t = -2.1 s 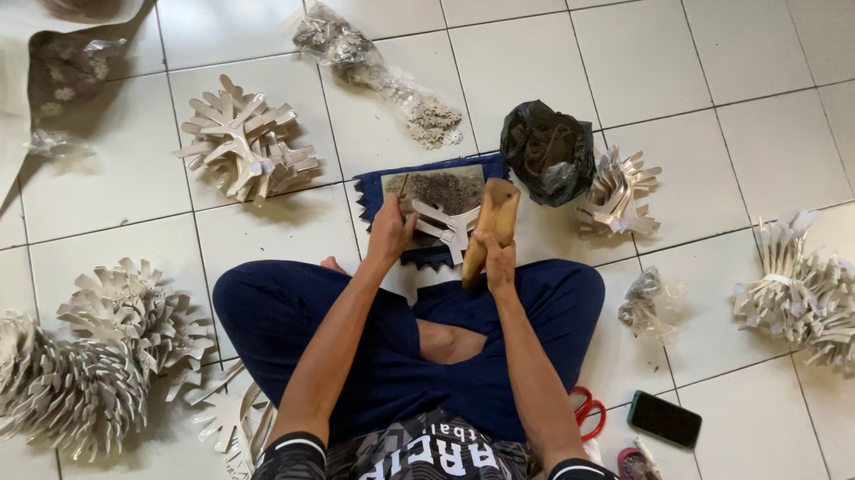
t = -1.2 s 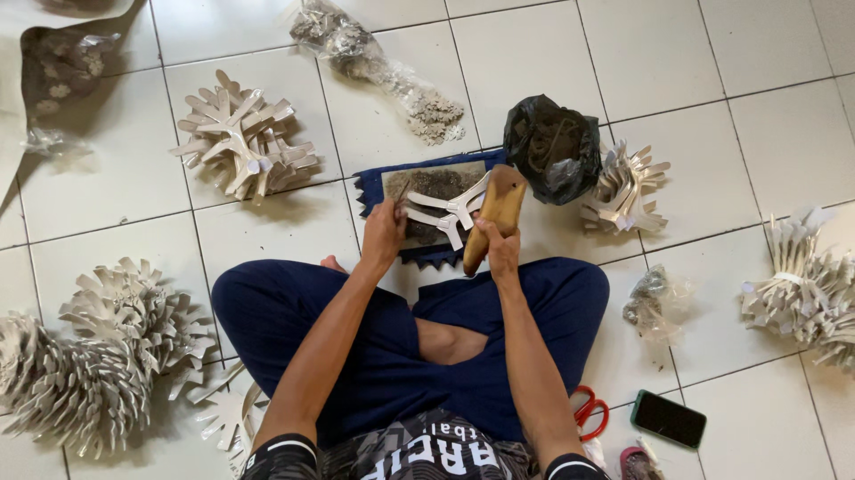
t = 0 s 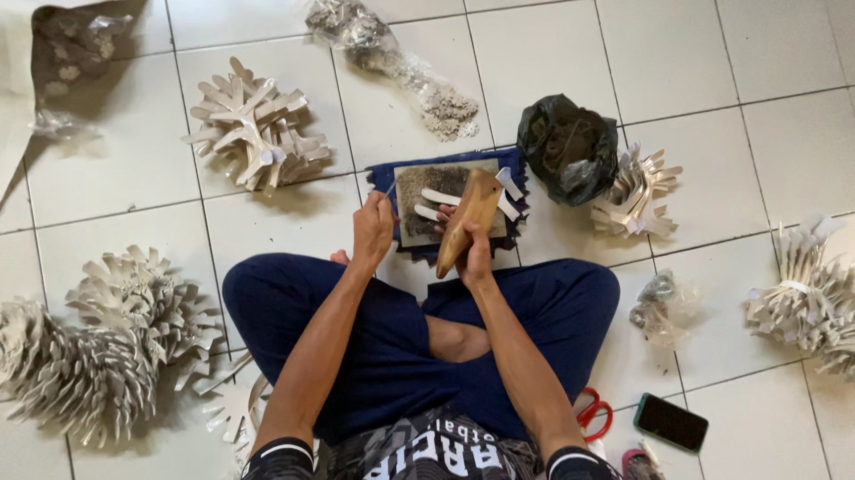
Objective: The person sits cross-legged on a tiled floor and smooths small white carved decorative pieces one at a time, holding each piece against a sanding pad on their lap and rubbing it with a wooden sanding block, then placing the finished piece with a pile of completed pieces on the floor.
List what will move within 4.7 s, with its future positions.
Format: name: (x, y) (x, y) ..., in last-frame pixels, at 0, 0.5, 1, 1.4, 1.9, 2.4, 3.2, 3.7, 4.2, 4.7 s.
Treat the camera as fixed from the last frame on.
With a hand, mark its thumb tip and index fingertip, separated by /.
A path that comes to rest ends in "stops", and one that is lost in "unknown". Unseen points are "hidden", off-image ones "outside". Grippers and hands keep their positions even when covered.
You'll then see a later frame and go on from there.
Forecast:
thin metal punch: (389, 191) (426, 185) (385, 199) (406, 201) (385, 190) (394, 191) (393, 195) (401, 203) (414, 195) (411, 198)
left hand: (389, 196)/(392, 201) (426, 195)/(421, 185) (395, 200)/(388, 204) (414, 206)/(409, 196) (389, 193)/(389, 187) (399, 192)/(404, 190) (401, 204)/(403, 200) (403, 204)/(405, 201) (419, 199)/(419, 197) (416, 200)/(417, 198)
right hand: (465, 219)/(449, 204) (462, 221)/(450, 203) (455, 221)/(443, 206) (462, 220)/(450, 205) (452, 211)/(436, 195) (467, 227)/(449, 213) (466, 224)/(449, 209) (449, 225)/(436, 209) (464, 223)/(440, 213) (473, 221)/(449, 211)

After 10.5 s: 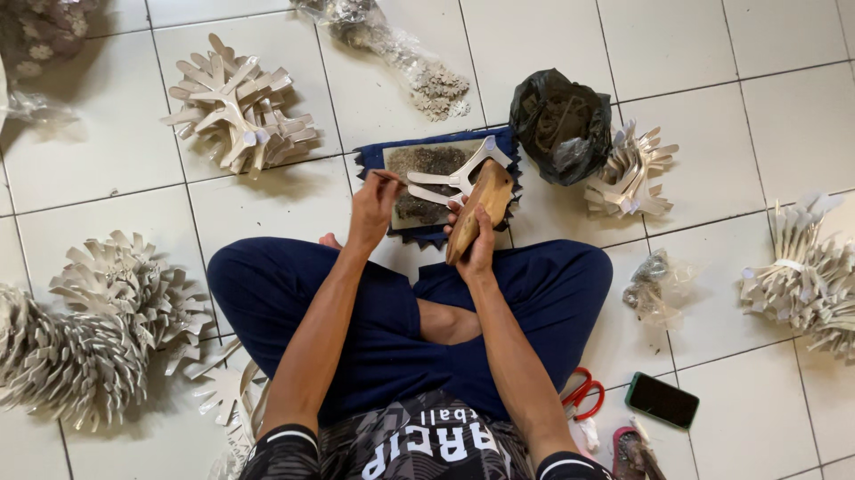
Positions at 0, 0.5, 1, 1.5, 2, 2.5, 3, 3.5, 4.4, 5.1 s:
wooden shoe last: (481, 208) (479, 207) (490, 183) (471, 204) (456, 185) (457, 188) (456, 186) (458, 185) (480, 190) (428, 228)
thin metal punch: (383, 175) (404, 180) (412, 184) (414, 187) (395, 156) (400, 166) (405, 167) (406, 161) (412, 169) (366, 136)
left hand: (393, 181)/(394, 179) (408, 185)/(410, 184) (413, 197)/(419, 187) (417, 191)/(422, 183) (403, 166)/(403, 162) (405, 174)/(408, 170) (406, 174)/(410, 172) (406, 170)/(408, 167) (410, 178)/(415, 172) (377, 151)/(384, 154)
right hand: (483, 204)/(465, 194) (479, 206)/(462, 195) (466, 204)/(469, 196) (450, 222)/(464, 202) (445, 197)/(432, 185) (445, 203)/(434, 192) (445, 202)/(434, 191) (445, 201)/(434, 190) (459, 212)/(468, 202) (430, 267)/(444, 227)

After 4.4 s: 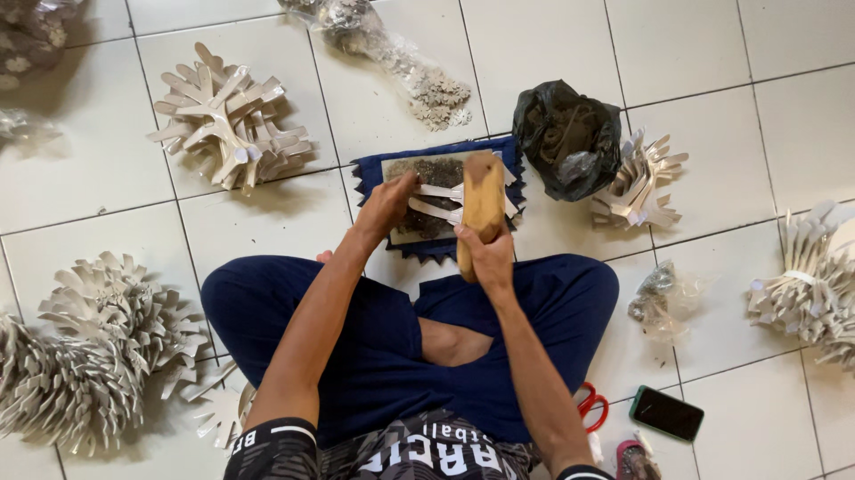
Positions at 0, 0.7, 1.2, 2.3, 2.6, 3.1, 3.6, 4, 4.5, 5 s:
wooden shoe last: (482, 207) (429, 245) (395, 262) stops
thin metal punch: (412, 177) (363, 144) (342, 175) (213, 139) (178, 170) (271, 132) (412, 196) (563, 202) (562, 196) (517, 155)
white branched strap piece: (457, 203) (457, 203) (460, 202) (395, 60) (224, 29) (227, 117) stops
white branched strap piece: hidden hidden (638, 184) (638, 184) (638, 184) (638, 184) (638, 184) (638, 184) (634, 173) (562, 231)
left hand: (409, 187)/(414, 181) (374, 160)/(382, 163) (345, 184)/(360, 191) (221, 129)/(244, 133) (202, 158)/(212, 162) (275, 130)/(284, 134) (419, 202)/(398, 202) (558, 212)/(539, 210) (561, 210)/(541, 209) (538, 183)/(521, 185)
right hand: (460, 224)/(469, 212) (431, 280)/(445, 239) (487, 194)/(472, 167) (421, 125)/(437, 118) (242, 70)/(265, 64) (331, 183)/(346, 155) (538, 252)/(554, 241) (602, 204)/(618, 205) (608, 184)/(612, 191) (556, 259)/(549, 256)

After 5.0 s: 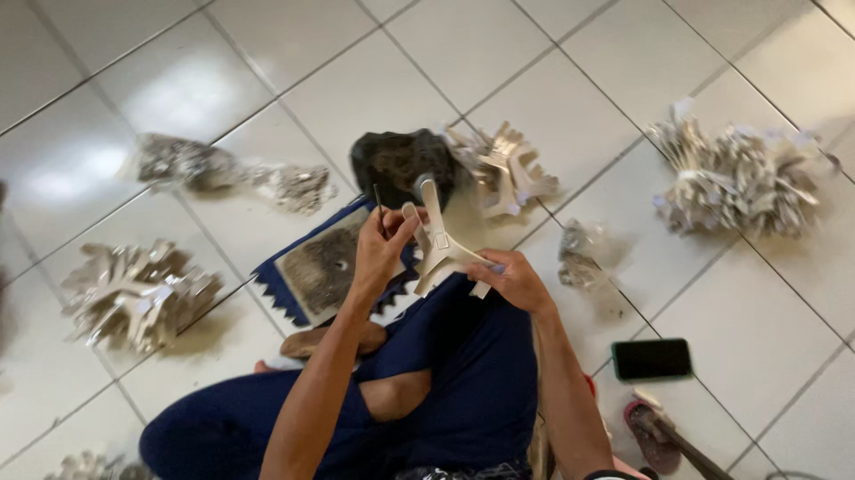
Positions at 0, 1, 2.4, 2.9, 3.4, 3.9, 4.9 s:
wooden shoe last: (327, 341) (327, 341) (330, 343) (342, 267) (340, 278) (340, 279) (350, 280)
thin metal punch: (378, 203) (322, 273) (271, 282) (294, 283) (311, 279) (300, 279) (314, 277)
white branched strap piece: (442, 247) (369, 272) (376, 262) stops
left hand: (407, 216)/(397, 224) (341, 279)/(329, 290) (276, 292)/(287, 289) (295, 285)/(297, 279) (315, 283)/(318, 280) (308, 284)/(306, 277) (320, 279)/(321, 275)
right hand: (470, 268)/(468, 267) (390, 247)/(392, 247) (374, 351)/(363, 309) (363, 279)/(340, 275) (362, 283)/(342, 274) (362, 284)/(341, 276) (371, 285)/(352, 276)

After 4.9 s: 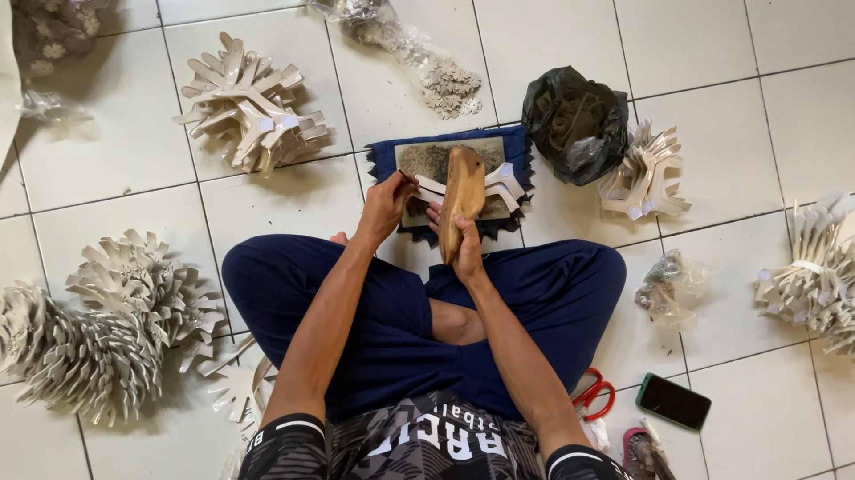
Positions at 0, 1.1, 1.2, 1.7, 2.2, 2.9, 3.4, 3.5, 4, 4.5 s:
wooden shoe last: (461, 200) (461, 200) (461, 200) (462, 200) (463, 201) (461, 200) (462, 200) (462, 200) (462, 200) (496, 161)
right hand: (459, 213)/(438, 196) (458, 212)/(437, 197) (458, 213)/(437, 198) (458, 211)/(436, 198) (459, 212)/(437, 197) (458, 211)/(435, 198) (458, 211)/(437, 198) (458, 211)/(436, 197) (458, 212)/(435, 200) (479, 209)/(501, 181)

